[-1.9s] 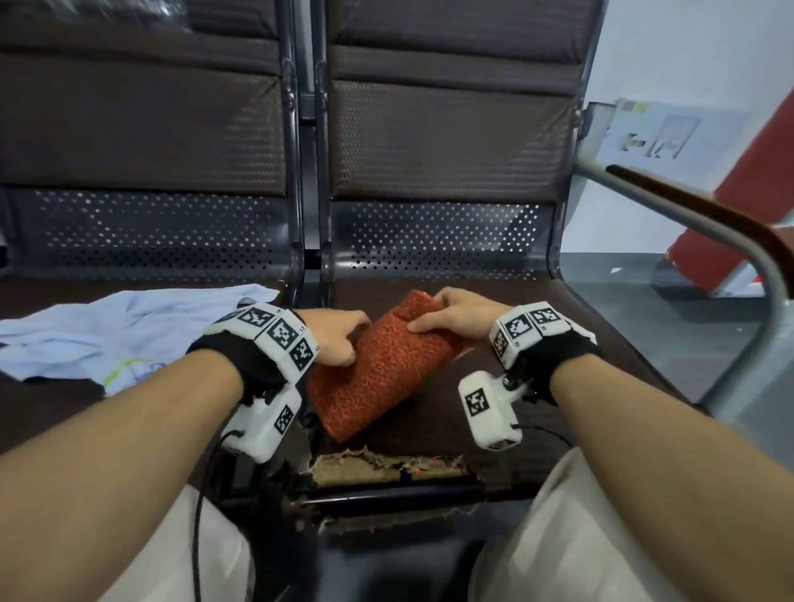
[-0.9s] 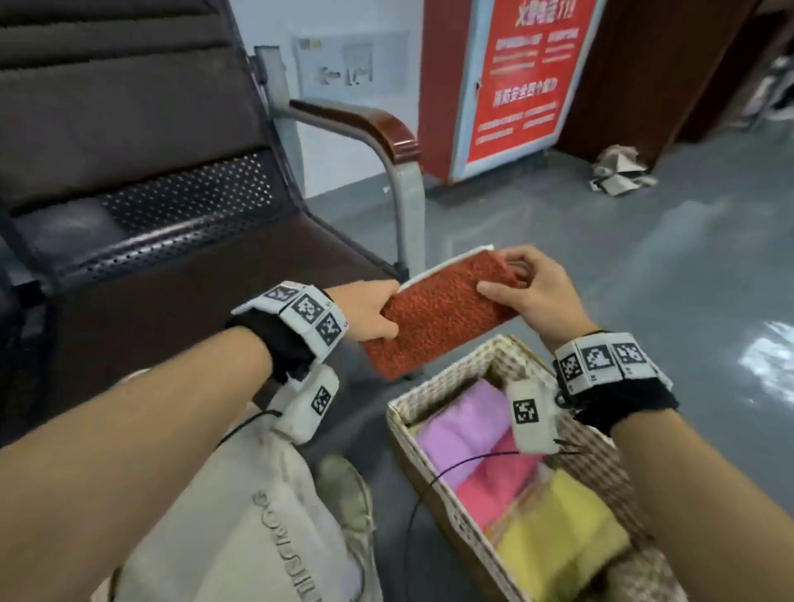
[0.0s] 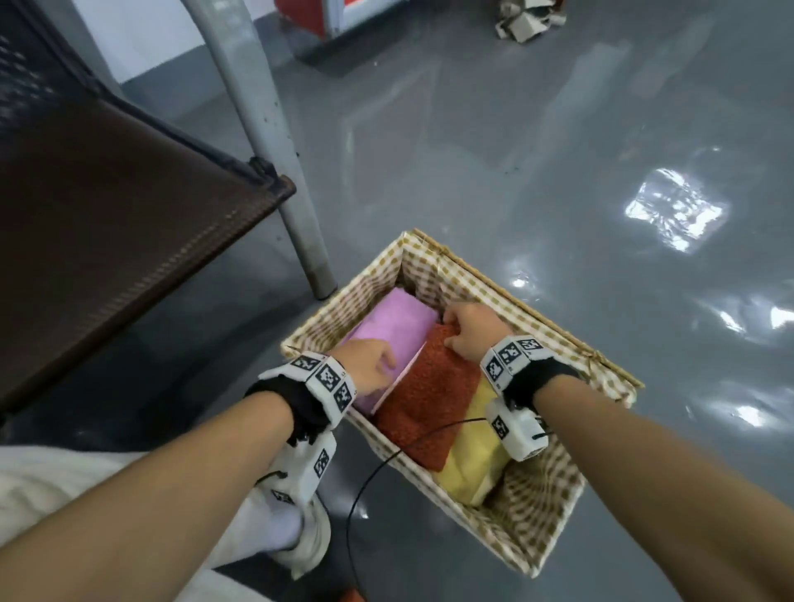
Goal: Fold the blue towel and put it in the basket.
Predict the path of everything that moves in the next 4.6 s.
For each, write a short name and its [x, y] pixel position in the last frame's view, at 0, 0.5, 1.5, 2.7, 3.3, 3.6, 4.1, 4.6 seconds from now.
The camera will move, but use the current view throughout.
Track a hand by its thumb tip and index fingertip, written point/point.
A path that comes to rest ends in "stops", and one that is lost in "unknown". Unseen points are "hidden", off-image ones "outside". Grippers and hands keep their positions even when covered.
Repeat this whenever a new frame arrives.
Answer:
rust-brown towel: [431, 397] [401, 427] hidden hidden hidden hidden hidden hidden
left hand: [388, 375]/[391, 363] outside outside outside unknown
right hand: [446, 337]/[443, 324] [35, 213]/[38, 215] outside outside outside outside outside outside

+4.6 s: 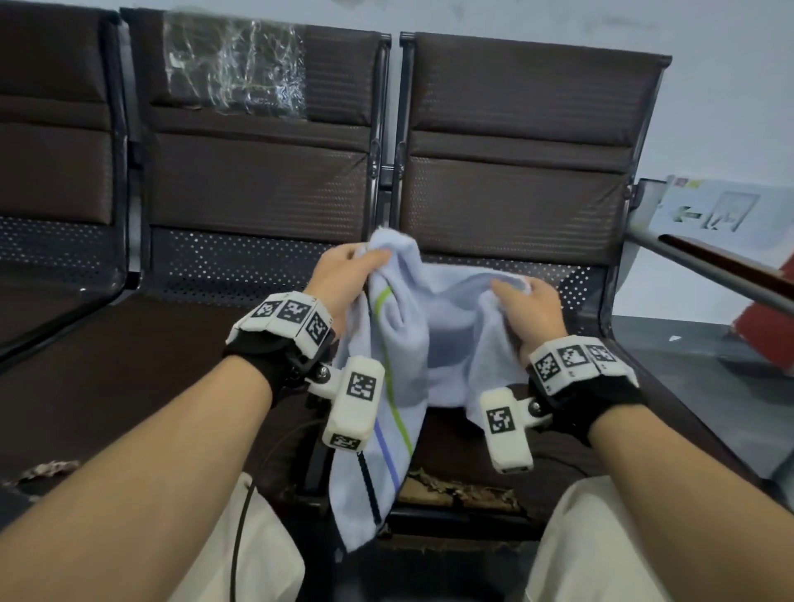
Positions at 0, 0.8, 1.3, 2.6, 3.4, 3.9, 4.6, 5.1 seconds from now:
light blue striped towel: [416, 354] [393, 400] [402, 389] [416, 384] [358, 401] [375, 397] [406, 334] [439, 338]
left hand: [389, 252]/[389, 265] [390, 286]/[383, 293] [374, 274]/[380, 283] [436, 274]/[441, 285] [282, 288]/[302, 295] [274, 281]/[299, 277] [249, 194]/[276, 194] [310, 225]/[328, 219]
right hand: [493, 288]/[498, 292] [447, 395]/[460, 392] [454, 316]/[453, 315] [439, 282]/[447, 290] [481, 475]/[492, 454] [514, 419]/[524, 426] [578, 227]/[579, 231] [578, 251]/[572, 258]

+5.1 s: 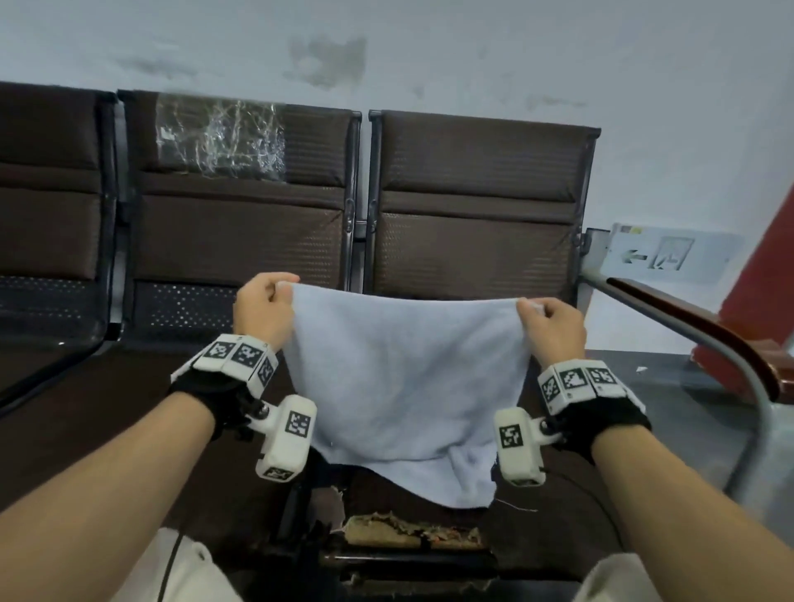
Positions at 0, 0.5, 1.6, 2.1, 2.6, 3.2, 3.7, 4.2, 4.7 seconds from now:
light blue striped towel: [403, 385] [398, 410] [403, 430] [389, 420] [394, 415] [408, 330] [453, 443] [461, 489] [458, 479]
left hand: [285, 287]/[301, 281] [366, 326]/[375, 323] [391, 364]/[403, 360] [347, 343]/[366, 346] [369, 342]/[375, 327] [356, 203]/[364, 205] [400, 408]/[406, 414] [416, 419]/[418, 428] [428, 414]/[423, 405]
right hand: [521, 303]/[518, 308] [426, 342]/[416, 329] [384, 363]/[401, 365] [421, 381]/[425, 368] [442, 338]/[448, 341] [469, 198]/[462, 201] [498, 423]/[497, 417] [500, 437]/[504, 435] [503, 430]/[500, 427]

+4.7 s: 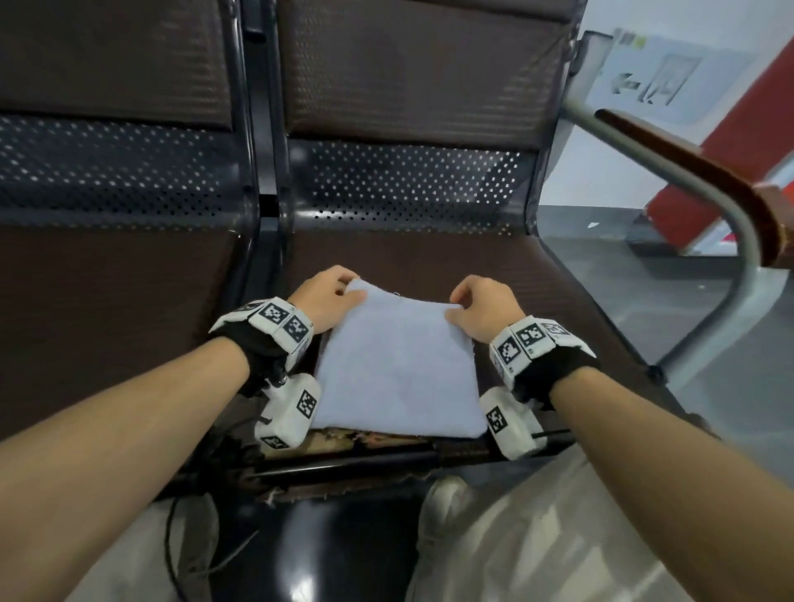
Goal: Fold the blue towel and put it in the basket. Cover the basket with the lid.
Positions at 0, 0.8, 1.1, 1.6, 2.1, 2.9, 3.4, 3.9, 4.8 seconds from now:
light blue striped towel: [401, 364] [408, 378] [404, 375] [389, 342] [391, 362] [644, 354] outside outside outside
left hand: [364, 294]/[359, 282] [350, 400]/[346, 412] [352, 347]/[350, 344] [343, 301]/[323, 311] [348, 348]/[323, 323] [565, 317]/[550, 310] outside outside outside
right hand: [455, 308]/[452, 304] [450, 399]/[440, 384] [451, 385]/[459, 349] [435, 320]/[460, 318] [440, 332]/[457, 339] [700, 251]/[734, 198] outside outside outside

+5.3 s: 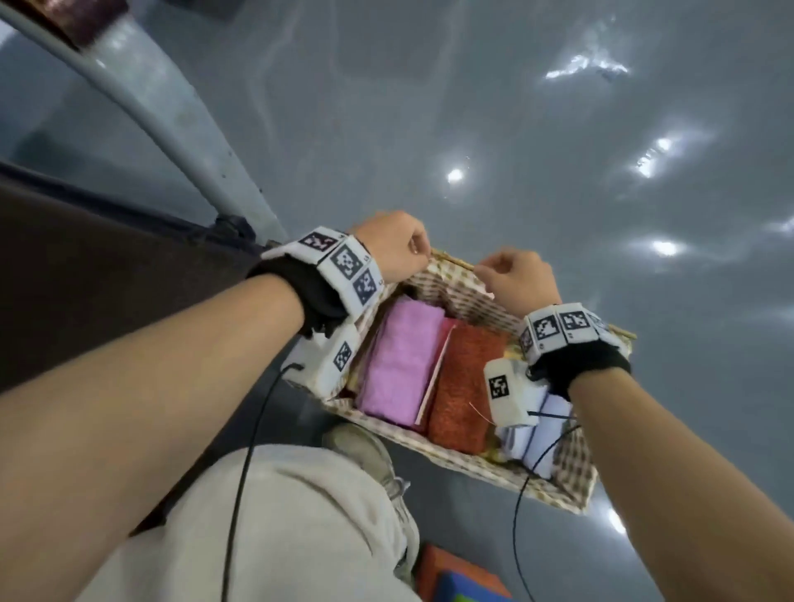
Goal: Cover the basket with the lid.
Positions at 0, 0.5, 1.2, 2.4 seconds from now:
woven wicker lid: [465, 264] [502, 287] [540, 208] [473, 361]
left hand: [426, 251]/[433, 251] [425, 233]/[416, 253] [417, 242]/[421, 215] [371, 365]/[367, 319]
right hand: [481, 267]/[481, 271] [615, 306]/[615, 323] [599, 316]/[627, 315] [569, 469]/[597, 443]

